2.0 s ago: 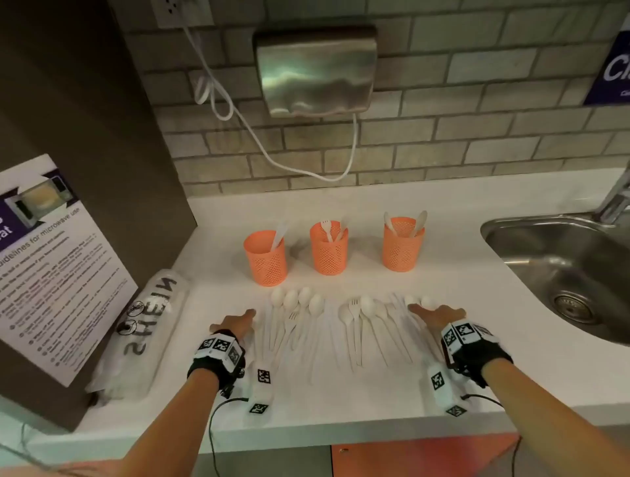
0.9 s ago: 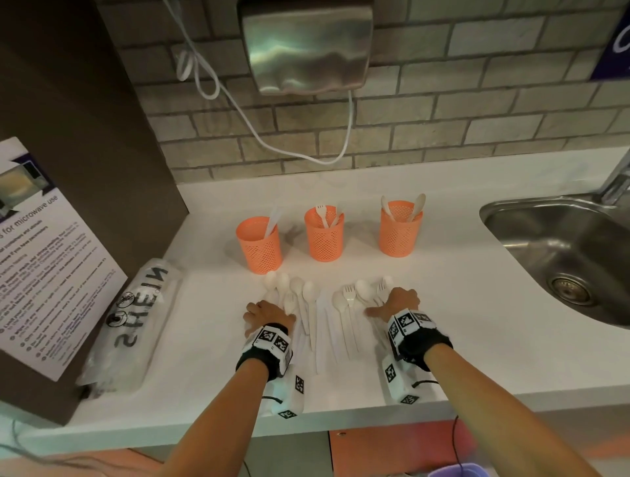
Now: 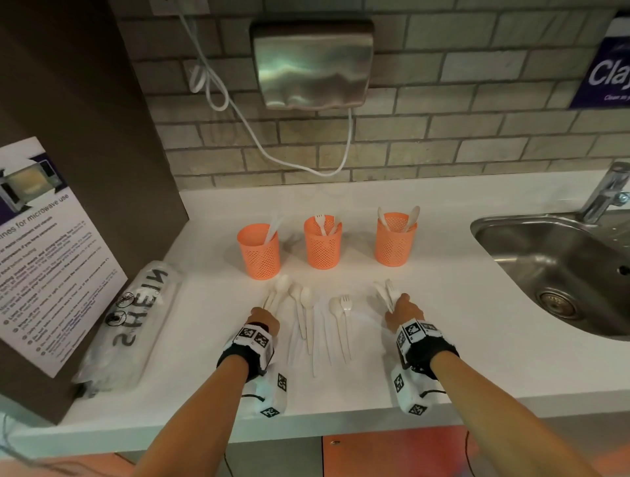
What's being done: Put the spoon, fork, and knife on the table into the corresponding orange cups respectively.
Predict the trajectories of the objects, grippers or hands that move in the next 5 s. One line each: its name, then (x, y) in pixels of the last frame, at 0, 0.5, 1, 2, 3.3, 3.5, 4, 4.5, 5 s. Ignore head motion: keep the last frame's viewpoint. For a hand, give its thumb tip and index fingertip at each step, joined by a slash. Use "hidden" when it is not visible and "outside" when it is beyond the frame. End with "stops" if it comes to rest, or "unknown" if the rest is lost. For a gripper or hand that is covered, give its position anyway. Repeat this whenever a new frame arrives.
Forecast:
large bunch of white plastic cutlery: (388, 298) (380, 305) (376, 293) (399, 271) (387, 251) (395, 233) (375, 236) (390, 244) (392, 269)
handful of white plastic cutlery: (276, 297) (287, 293) (337, 279) (332, 266) hidden hidden hidden hidden hidden
left hand: (269, 321)/(253, 316) (294, 308)/(275, 317) (340, 295)/(319, 295) (341, 276)/(327, 277) (350, 257)/(359, 269) (342, 271)/(366, 292) (372, 253)/(391, 256) (367, 256)/(372, 263) (368, 223)/(369, 226)
right hand: (389, 311)/(401, 303) (381, 326)/(394, 313) (359, 280)/(369, 295) (385, 261)/(387, 267) (366, 252)/(370, 249) (368, 233)/(380, 232) (353, 242)/(362, 231) (372, 246)/(374, 245) (376, 282)/(378, 276)

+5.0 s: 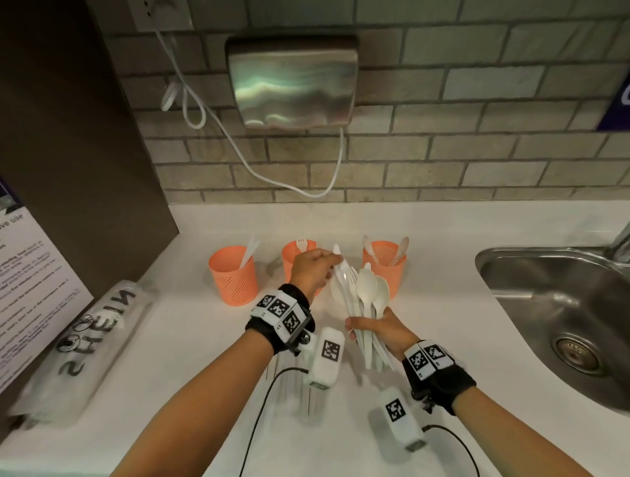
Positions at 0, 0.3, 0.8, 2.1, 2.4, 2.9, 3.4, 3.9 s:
large bunch of white plastic cutlery: (365, 309) (372, 308) (362, 293) (347, 300) (346, 293) (350, 305) stops
few white plastic knives: (344, 275) (335, 261) (299, 270) (312, 259) (316, 250) (324, 250) (324, 246) (321, 231)
left hand: (340, 255)/(338, 260) (319, 228)/(324, 232) (326, 263)/(327, 258) (336, 274)/(334, 273) (331, 258)/(331, 262) (346, 266)/(340, 264) (333, 245)/(331, 249) (328, 217)/(328, 225)
right hand: (344, 323)/(347, 316) (349, 319)/(351, 316) (341, 304)/(334, 291) (335, 319)/(338, 305) (337, 312)/(338, 295) (331, 323)/(336, 317) (331, 317)/(333, 313) (332, 316)/(338, 312)

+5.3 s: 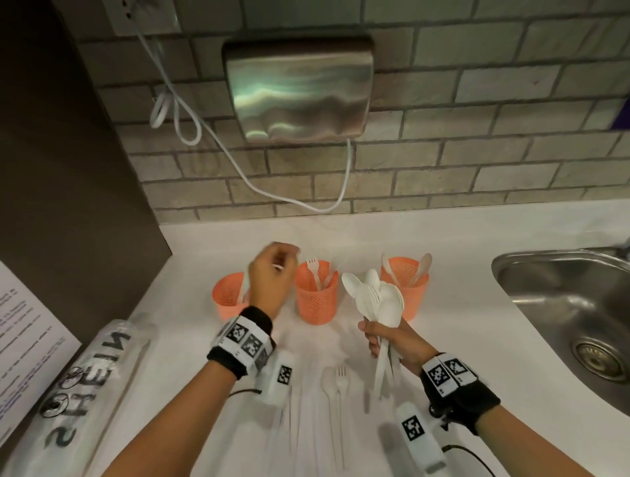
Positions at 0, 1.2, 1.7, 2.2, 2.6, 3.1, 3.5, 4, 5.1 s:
large bunch of white plastic cutlery: (381, 317) (387, 304) (385, 307) (383, 307) (382, 312) (402, 310) (424, 301) (401, 299) (384, 323)
few white plastic forks: hidden (364, 292) (368, 287) (357, 277) (330, 255) (273, 205) (313, 264) (314, 271) (314, 271)
left hand: (289, 255)/(296, 249) (396, 305)/(382, 293) (382, 292)/(379, 298) (383, 270)/(368, 286) (325, 231)/(322, 234) (282, 187)/(292, 204) (324, 229)/(321, 233) (398, 272)/(385, 256) (366, 293)/(372, 298)
right hand: (355, 326)/(365, 326) (380, 317)/(384, 291) (380, 324)/(381, 307) (375, 328)/(376, 302) (367, 331)/(371, 328) (381, 308)/(378, 312) (404, 311)/(418, 312) (382, 299)/(391, 308) (372, 314)/(364, 322)

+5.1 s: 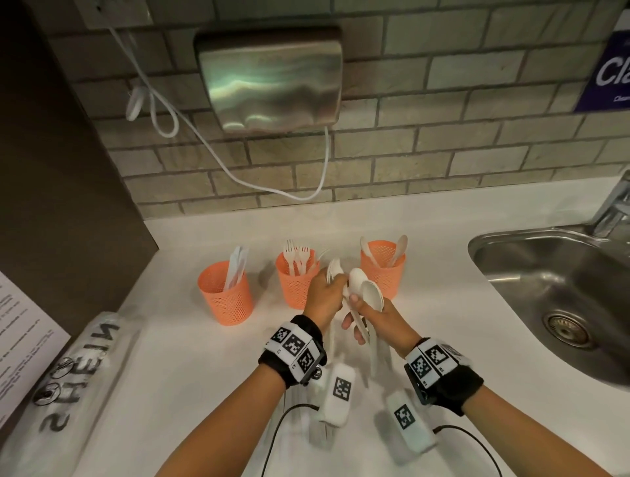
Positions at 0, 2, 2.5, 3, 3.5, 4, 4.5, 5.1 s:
large bunch of white plastic cutlery: (360, 300) hidden hidden (374, 248) (374, 248) (374, 248) (374, 248) hidden
small bunch of white plastic cutlery: (300, 363) (300, 363) (300, 363) hidden hidden hidden hidden (348, 269)

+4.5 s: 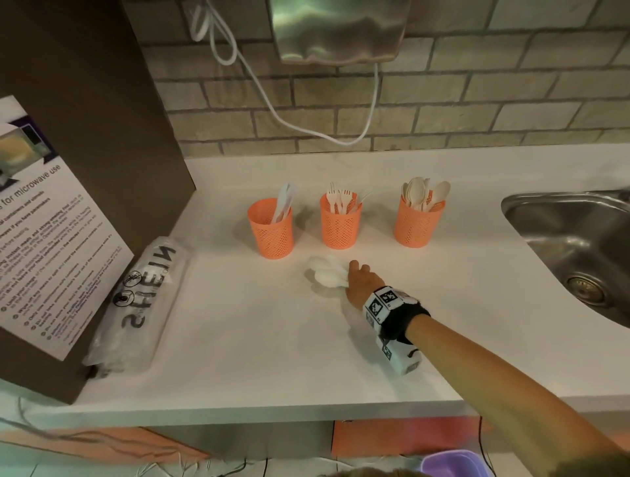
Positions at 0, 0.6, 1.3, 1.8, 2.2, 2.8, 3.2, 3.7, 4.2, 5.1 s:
small bunch of white plastic cutlery: hidden (409, 200) (409, 221) (399, 241) (401, 239) (402, 245) (400, 243) (399, 240) (401, 239) (393, 228)
several white plastic knives: hidden hidden hidden (370, 229) (369, 206) (369, 220) (340, 196) (363, 206) (355, 200) (236, 129)

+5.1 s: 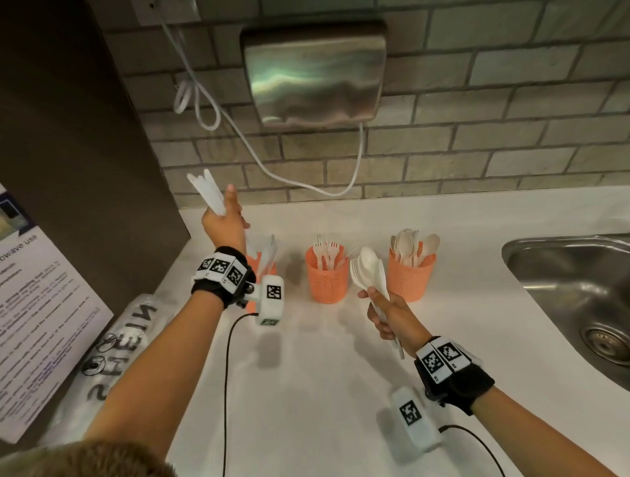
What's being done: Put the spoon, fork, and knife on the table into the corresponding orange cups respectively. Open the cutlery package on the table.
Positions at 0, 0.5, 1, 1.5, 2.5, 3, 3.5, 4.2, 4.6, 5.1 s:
small bunch of white plastic cutlery: (375, 290) (373, 285) (363, 279) (395, 282) (387, 293) (384, 286) (391, 268) hidden hidden hidden
several white plastic knives: (211, 195) (251, 243) (260, 258) stops
white plastic fork: (358, 273) (357, 271) (345, 263) (332, 226) (326, 253) stops
left hand: (230, 186)/(239, 203) (258, 230)/(253, 234) (324, 253)/(326, 243) (318, 213)/(320, 208) (382, 256)/(381, 259) (368, 250)/(381, 261) (389, 259)/(383, 239) unknown
right hand: (368, 285)/(359, 297) (369, 283)/(361, 293) (355, 276)/(344, 283) (386, 280)/(373, 284) (379, 280)/(358, 291) (370, 285)/(365, 275) (383, 275)/(374, 274) unknown

